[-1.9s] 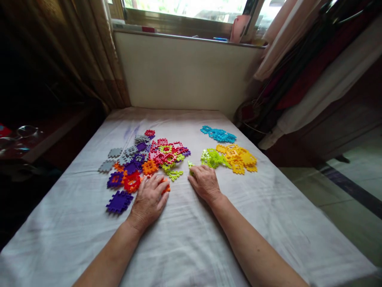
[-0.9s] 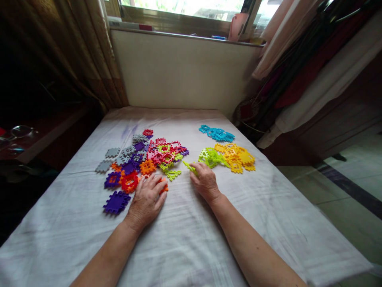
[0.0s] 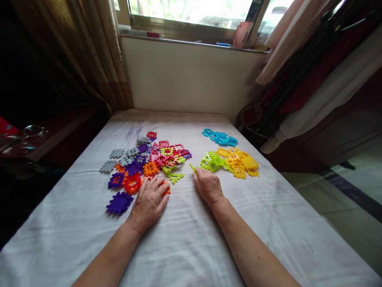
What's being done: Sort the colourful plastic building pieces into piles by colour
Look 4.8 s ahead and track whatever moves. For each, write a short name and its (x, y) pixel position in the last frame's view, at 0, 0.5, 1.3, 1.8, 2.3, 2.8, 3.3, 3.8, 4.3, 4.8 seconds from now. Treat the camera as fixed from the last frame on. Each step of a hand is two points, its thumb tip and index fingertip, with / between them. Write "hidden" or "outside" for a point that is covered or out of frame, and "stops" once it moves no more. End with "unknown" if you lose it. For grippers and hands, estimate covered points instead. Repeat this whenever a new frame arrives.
lime green building piece: (193, 168) (214, 161) hidden hidden hidden hidden hidden hidden hidden hidden
small lime green building piece: (180, 160) (180, 160) (180, 160) (176, 161) (173, 161) (173, 163) (178, 160) (207, 159) hidden hidden
left hand: (166, 194)/(170, 184) (166, 195)/(170, 185) (165, 195)/(170, 185) (156, 188)/(155, 175) (158, 190)/(156, 179) (158, 190)/(157, 180) stops
right hand: (195, 174)/(194, 174) (215, 164)/(211, 160) (197, 158)/(200, 151) (162, 176)/(156, 169) (179, 169)/(175, 166) (177, 170)/(173, 163) (185, 159)/(182, 158) (210, 160)/(207, 160) (173, 184)/(177, 175) (189, 184)/(189, 184)

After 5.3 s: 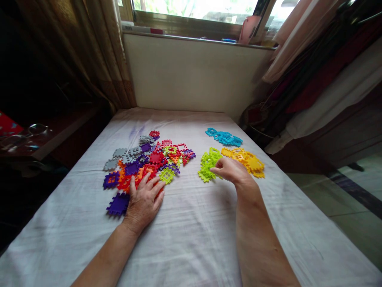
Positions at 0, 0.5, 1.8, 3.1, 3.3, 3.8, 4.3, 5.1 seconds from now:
lime green lattice square piece: (167, 176) (173, 183) (221, 178) stops
lime green building piece: hidden hidden hidden (180, 171) (201, 162) hidden hidden hidden
lime green square piece: hidden hidden (167, 171) (167, 171) (167, 171) (167, 171) (166, 170) (214, 160)
left hand: (161, 192)/(165, 183) (164, 196)/(172, 189) (163, 192)/(165, 185) (163, 192)/(167, 184) (163, 192)/(166, 185) (163, 191)/(166, 187) stops
right hand: (212, 170)/(215, 173) (175, 186)/(175, 176) (186, 164)/(182, 156) (181, 176)/(182, 169) (202, 168)/(201, 162) (184, 167)/(179, 165) (171, 168)/(169, 170) (216, 156)/(215, 158)

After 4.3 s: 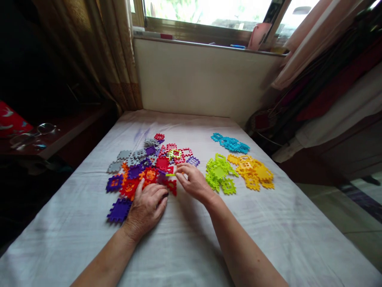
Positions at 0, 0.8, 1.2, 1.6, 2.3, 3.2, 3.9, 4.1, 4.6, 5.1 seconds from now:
lime green square piece: (171, 175) (220, 166) hidden hidden hidden hidden hidden hidden hidden hidden
lime green frame piece: (174, 154) (174, 154) (174, 154) (173, 154) (218, 173) hidden hidden hidden hidden hidden
lime green frame piece: hidden hidden hidden hidden (170, 155) (170, 155) (192, 161) (216, 171) hidden hidden
pile of lime green pieces: (220, 173) (220, 173) (220, 173) (220, 173) (220, 173) (220, 173) (220, 173) (220, 173) (216, 169) (210, 158)
left hand: (166, 197)/(169, 194) (164, 197)/(169, 193) (164, 197)/(169, 193) (164, 196)/(169, 193) (164, 196)/(169, 192) (165, 196)/(169, 193) (164, 196)/(169, 193) (164, 195)/(169, 191) (195, 173)/(195, 162) (190, 162)/(189, 156)
right hand: (176, 173)/(174, 175) (223, 163)/(221, 164) (184, 160)/(182, 157) (178, 158)/(177, 157) (225, 175)/(225, 175) (171, 159)/(171, 151) (198, 167)/(192, 159) (222, 179)/(218, 171) (207, 183)/(217, 166) (198, 173)/(205, 157)

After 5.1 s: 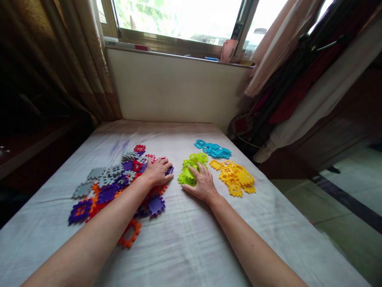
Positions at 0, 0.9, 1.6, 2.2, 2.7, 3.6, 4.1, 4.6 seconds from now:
pile of lime green pieces: (192, 169) (188, 151) (188, 154) stops
pile of mixed colour pieces: (119, 182) (124, 194) (140, 192) (141, 196) (140, 199) (144, 206) (148, 199) (142, 205)
left hand: (173, 175)/(173, 168) (100, 177)/(99, 168) (117, 148)/(122, 148) (145, 158)/(147, 161) (125, 253)/(123, 202) (130, 216)/(119, 191) (125, 176)/(123, 170) (144, 260)/(143, 209)
right hand: (182, 186)/(189, 168) (179, 163)/(179, 154) (175, 168)/(172, 166) (173, 169)/(170, 167) (149, 153)/(153, 145) (138, 196)/(133, 188) (178, 198)/(185, 184) (166, 191)/(168, 179)

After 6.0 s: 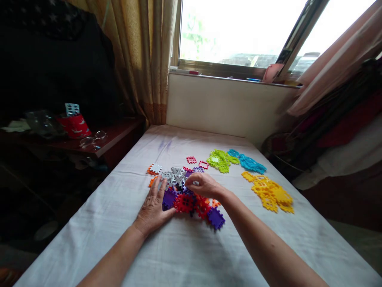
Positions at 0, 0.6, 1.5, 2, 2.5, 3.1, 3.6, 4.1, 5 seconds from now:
red triangle piece: hidden (214, 187) (214, 184) (227, 182) stops
red square piece: hidden hidden (181, 205) (181, 205) (181, 205) (181, 205) (179, 209) (232, 188) (231, 191)
left hand: (172, 207)/(166, 179) (169, 174)/(168, 173) (127, 170)/(137, 165) (128, 170)/(137, 166) (129, 174)/(136, 168) (131, 169)/(138, 165) stops
right hand: (189, 185)/(184, 188) (196, 214)/(198, 190) (214, 187)/(214, 184) (227, 187)/(226, 186) (202, 193)/(203, 186) (205, 191)/(204, 190) (179, 219)/(175, 203) (227, 189)/(233, 184) (191, 220)/(188, 202)

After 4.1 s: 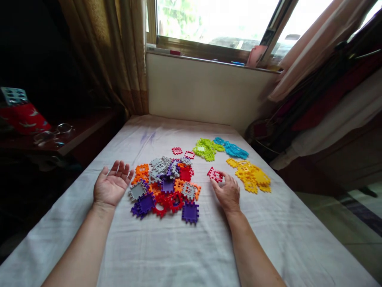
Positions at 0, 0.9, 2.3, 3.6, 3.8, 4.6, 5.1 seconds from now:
small red building piece: (175, 202) (175, 203) (216, 175) hidden hidden hidden hidden
red piece with round hole: (161, 206) (161, 206) (161, 206) (219, 178) (219, 179) (218, 180) hidden
red square frame piece: hidden hidden hidden (167, 199) (167, 199) (167, 200) (204, 175)
right hand: (212, 178)/(218, 172) (176, 213)/(172, 195) (205, 181)/(204, 180) (215, 181)/(221, 176) (215, 183)/(220, 176) (168, 208)/(167, 205) (200, 183)/(200, 183)

